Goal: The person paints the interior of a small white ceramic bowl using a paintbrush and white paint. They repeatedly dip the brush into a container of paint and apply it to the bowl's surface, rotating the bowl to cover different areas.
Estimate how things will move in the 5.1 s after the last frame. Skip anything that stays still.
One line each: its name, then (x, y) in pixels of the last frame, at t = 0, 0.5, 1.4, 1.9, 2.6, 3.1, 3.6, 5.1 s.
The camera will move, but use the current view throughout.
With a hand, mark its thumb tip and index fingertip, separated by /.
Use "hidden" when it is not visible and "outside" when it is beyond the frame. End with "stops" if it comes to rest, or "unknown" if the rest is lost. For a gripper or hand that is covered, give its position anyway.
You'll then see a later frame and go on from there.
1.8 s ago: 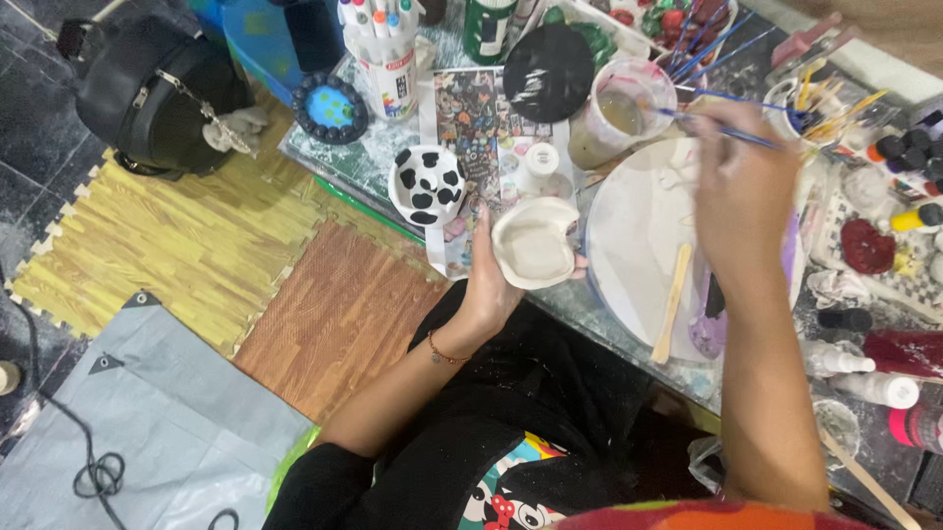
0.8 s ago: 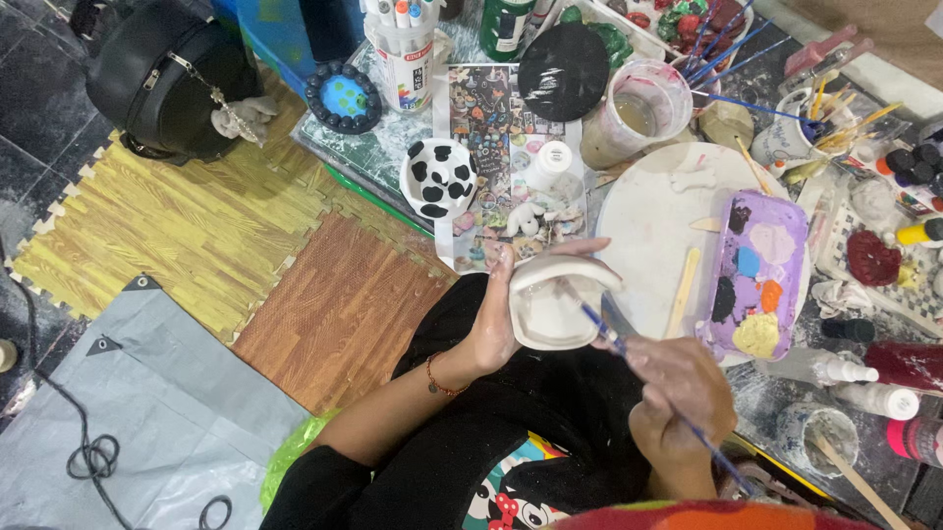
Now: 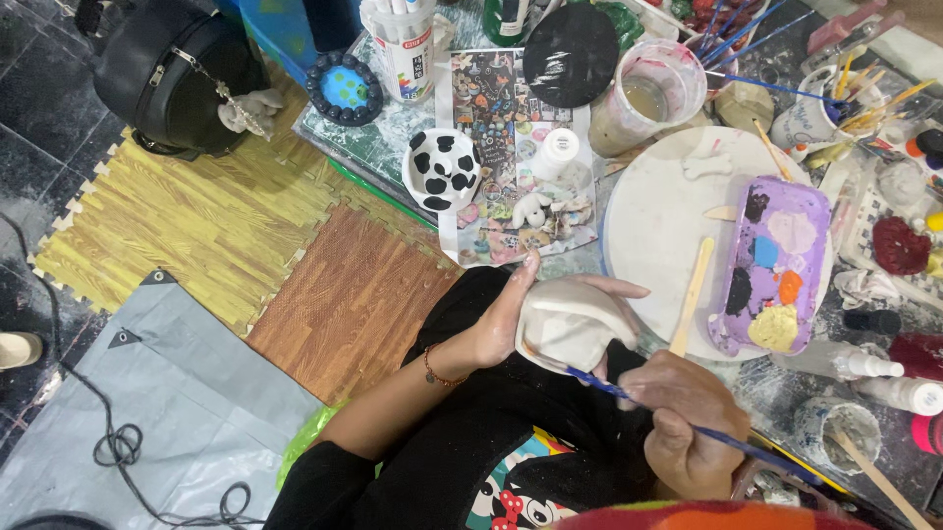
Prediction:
small white ceramic bowl: (572, 325) (568, 316) (566, 306) (563, 308) (564, 317) (572, 328) (565, 314) (568, 287)
blue-handled paintbrush: (670, 415) (660, 423) (668, 402) (685, 408) (641, 412) (693, 396) (698, 412) (665, 388)
left hand: (530, 246)/(638, 291) (519, 262)/(614, 269) (518, 251)/(611, 250) (516, 241)/(614, 261) (531, 240)/(623, 282) (547, 259)/(629, 296) (532, 256)/(613, 270) (504, 253)/(585, 217)
right hand: (675, 427)/(655, 394) (664, 430)/(665, 403) (628, 436)/(632, 411) (659, 402)/(668, 383) (637, 421)/(621, 396) (687, 379)/(674, 372) (683, 382)/(672, 369) (654, 359)/(655, 353)

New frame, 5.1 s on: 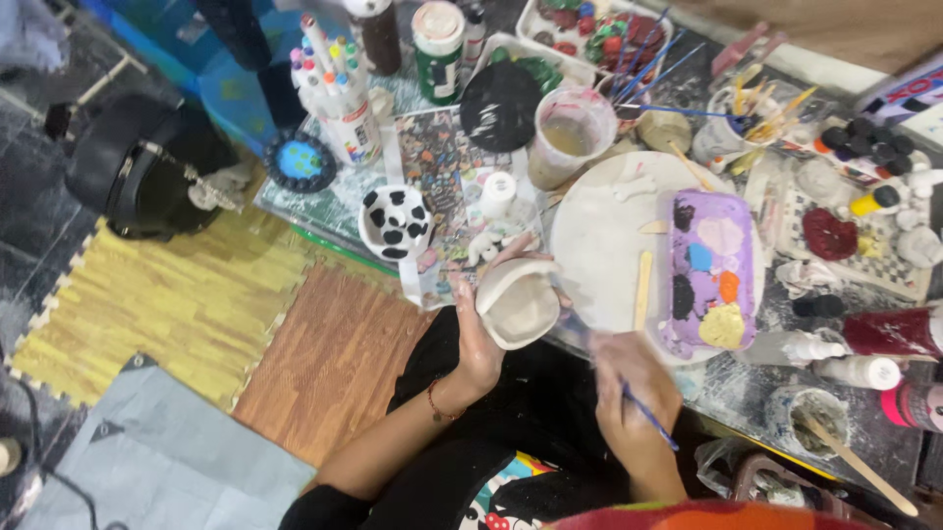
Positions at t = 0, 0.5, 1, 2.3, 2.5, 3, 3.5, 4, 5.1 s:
small white ceramic bowl: (519, 302) (553, 302) (550, 264) (773, 63) (788, 65) (817, 72) (819, 102) (787, 107) (800, 106)
blue-handled paintbrush: (619, 383) (654, 390) (757, 384) (791, 250) (744, 258) (744, 272) (811, 287) (866, 274) (866, 222)
left hand: (456, 278)/(527, 239) (505, 276)/(561, 239) (489, 241)/(556, 197) outside outside outside (818, 19)/(883, 59) (776, 16)/(871, 56) (773, 33)/(841, 47)
right hand: (605, 358)/(605, 351) (648, 377)/(635, 364) (743, 375)/(710, 359) (877, 311)/(835, 271) (768, 294)/(773, 271) (762, 312)/(758, 295) (829, 305)/(797, 284) (859, 288)/(834, 256) (863, 211)/(863, 202)

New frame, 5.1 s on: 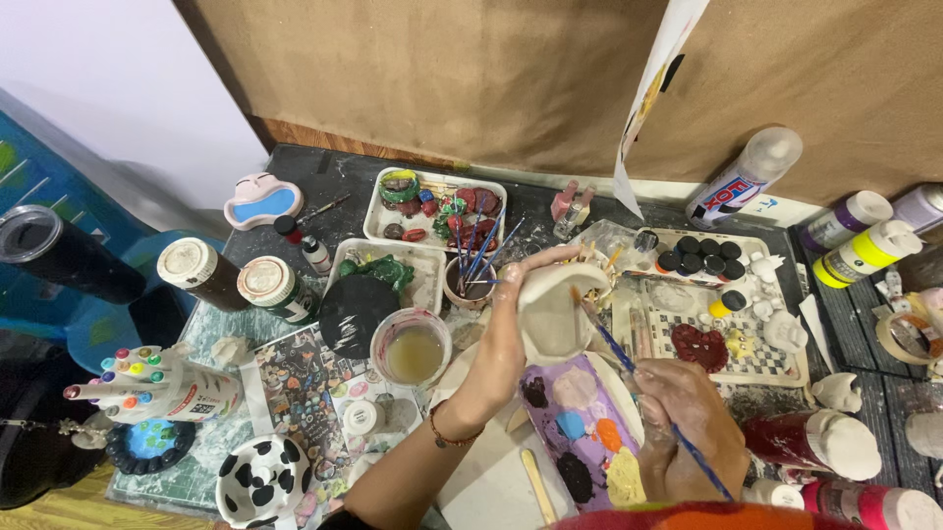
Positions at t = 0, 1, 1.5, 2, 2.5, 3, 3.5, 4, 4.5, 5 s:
small white ceramic bowl: (560, 311) (556, 304) (551, 309) (557, 315) (564, 317) (504, 301) (316, 288) (464, 279) (554, 320) (575, 332)
blue-handled paintbrush: (654, 397) (668, 394) (666, 392) (673, 387) (666, 402) (675, 396) (458, 373) (690, 389) (641, 403) (676, 393)
left hand: (509, 268)/(573, 256) (504, 267)/(568, 250) (493, 267)/(569, 253) (496, 278)/(569, 266) (507, 277)/(575, 260) (437, 272)/(504, 239) (241, 292)/(271, 237) (392, 260)/(467, 229) (481, 277)/(571, 282) (514, 272)/(608, 299)
right hand: (646, 390)/(646, 377) (654, 380)/(645, 363) (656, 366)/(656, 357) (670, 380)/(656, 364) (670, 392)/(653, 376) (693, 408)/(682, 389) (450, 383)/(446, 363) (643, 392)/(636, 365) (659, 424)/(641, 403) (701, 398)/(680, 379)

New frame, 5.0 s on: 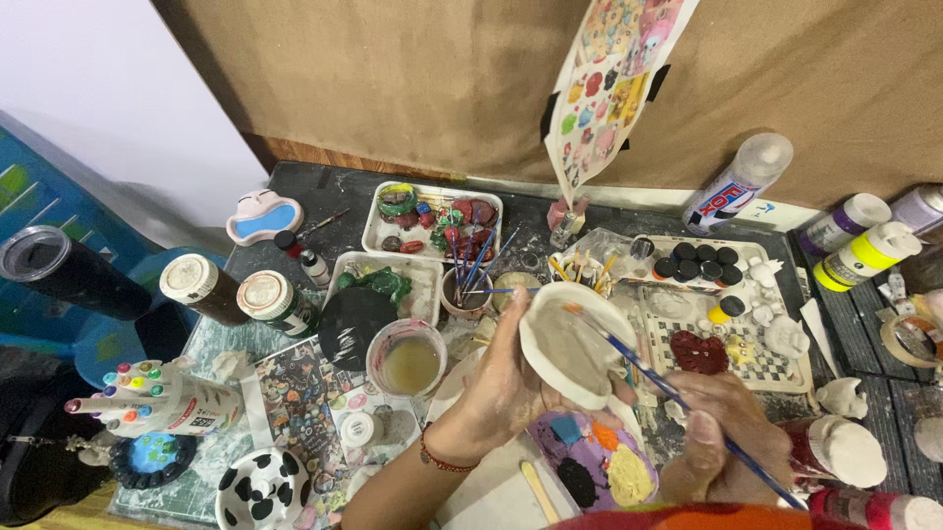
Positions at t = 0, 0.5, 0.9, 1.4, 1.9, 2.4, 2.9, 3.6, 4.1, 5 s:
small white ceramic bowl: (576, 344) (584, 354) (583, 352) (590, 349) (587, 344) (580, 338) (577, 345) (503, 317) (366, 411) (464, 507)
blue-handled paintbrush: (681, 402) (668, 412) (654, 422) (700, 410) (709, 417) (705, 414) (700, 424) (718, 411) (428, 384) (428, 384)
purple paint palette: (589, 445) (589, 445) (589, 445) (589, 445) (589, 445) (589, 445) (589, 445) (589, 445) (589, 445) (568, 441)
left hand: (513, 288)/(608, 310) (524, 291)/(615, 329) (520, 292)/(616, 322) (526, 292)/(625, 317) (528, 297)/(617, 313) (524, 298)/(600, 303) (523, 300)/(584, 295) (438, 294)/(505, 265) (291, 408)/(366, 363) outside/(474, 460)
right hand: (706, 406)/(684, 388) (678, 424)/(662, 398) (662, 419)/(649, 395) (701, 425)/(713, 396) (736, 436)/(766, 402) (729, 414)/(696, 396) (693, 444)/(666, 411) (734, 428)/(717, 408) (490, 394)/(483, 357) (510, 351)/(516, 340)

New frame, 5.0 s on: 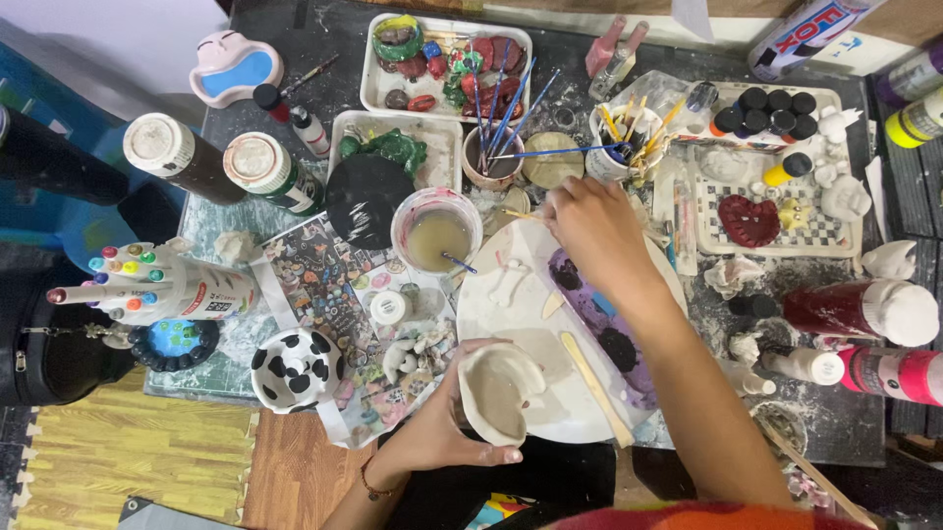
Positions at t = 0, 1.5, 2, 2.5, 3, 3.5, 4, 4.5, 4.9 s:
small white ceramic bowl: (498, 392) (551, 374) (586, 337) (530, 323) (531, 320) (529, 321) (524, 320) (526, 319) (528, 348)
left hand: (517, 459)/(508, 345) (565, 439)/(551, 331) (602, 389)/(577, 300) (543, 371)/(510, 282) (541, 369)/(501, 276) (541, 370)/(504, 276) (535, 368)/(496, 279) (536, 367)/(499, 281) (543, 405)/(517, 303)
right hand: (550, 225)/(557, 213) (714, 356)/(728, 328) (851, 405)/(860, 409) (681, 289)/(688, 280) (634, 194)/(662, 170) (678, 121)/(682, 119) (649, 123)/(649, 115) (648, 121)/(643, 114) (642, 110)/(660, 80)

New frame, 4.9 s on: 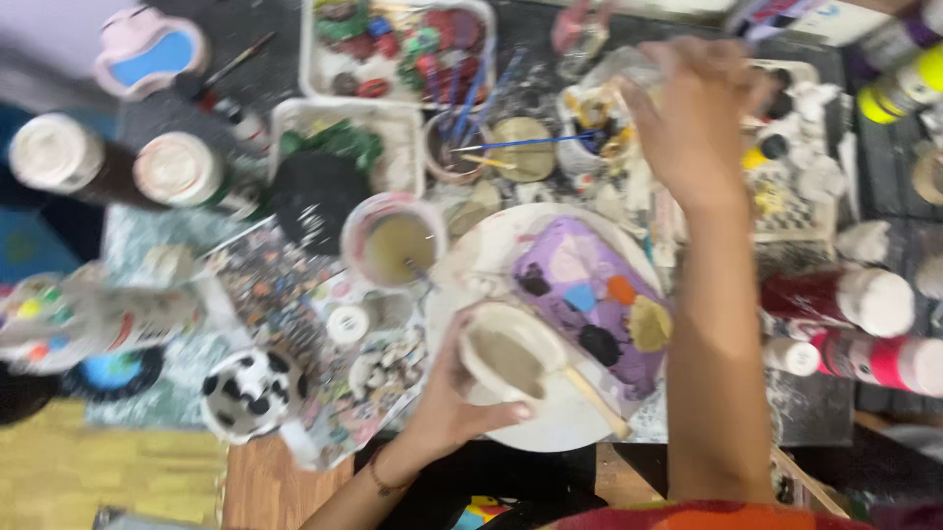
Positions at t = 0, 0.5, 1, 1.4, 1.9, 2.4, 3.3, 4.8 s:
small white ceramic bowl: (510, 355) (494, 390) (338, 436) (383, 443) (426, 431) (399, 451) (366, 449) (528, 322)
round white turntable: (542, 325) (542, 325) (546, 315) (562, 315) (561, 302) (563, 326) (692, 345) (597, 377)
purple paint palette: (595, 303) (595, 303) (593, 288) (597, 271) (591, 256) (601, 278) (758, 281) (628, 330)
flat wooden sculpting tool: (592, 397) (592, 397) (591, 373) (624, 353) (626, 335) (636, 366) (832, 382) (674, 403)
bone-shaped white clay piece: hidden hidden (473, 300) (496, 330) (498, 319) (495, 343) (592, 326) hidden
left hand: (529, 418)/(495, 305) (512, 456)/(472, 331) (358, 491)/(317, 394) (388, 503)/(363, 396) (427, 488)/(411, 378) (391, 515)/(393, 396) outside/(351, 385) (547, 377)/(500, 272)
right hand: (621, 88)/(641, 53) (573, 363)/(566, 324) (471, 418)/(453, 374) (544, 453)/(545, 432) (610, 398)/(597, 387) (606, 440)/(606, 396) (822, 520)/(795, 399) (771, 470)/(763, 413)

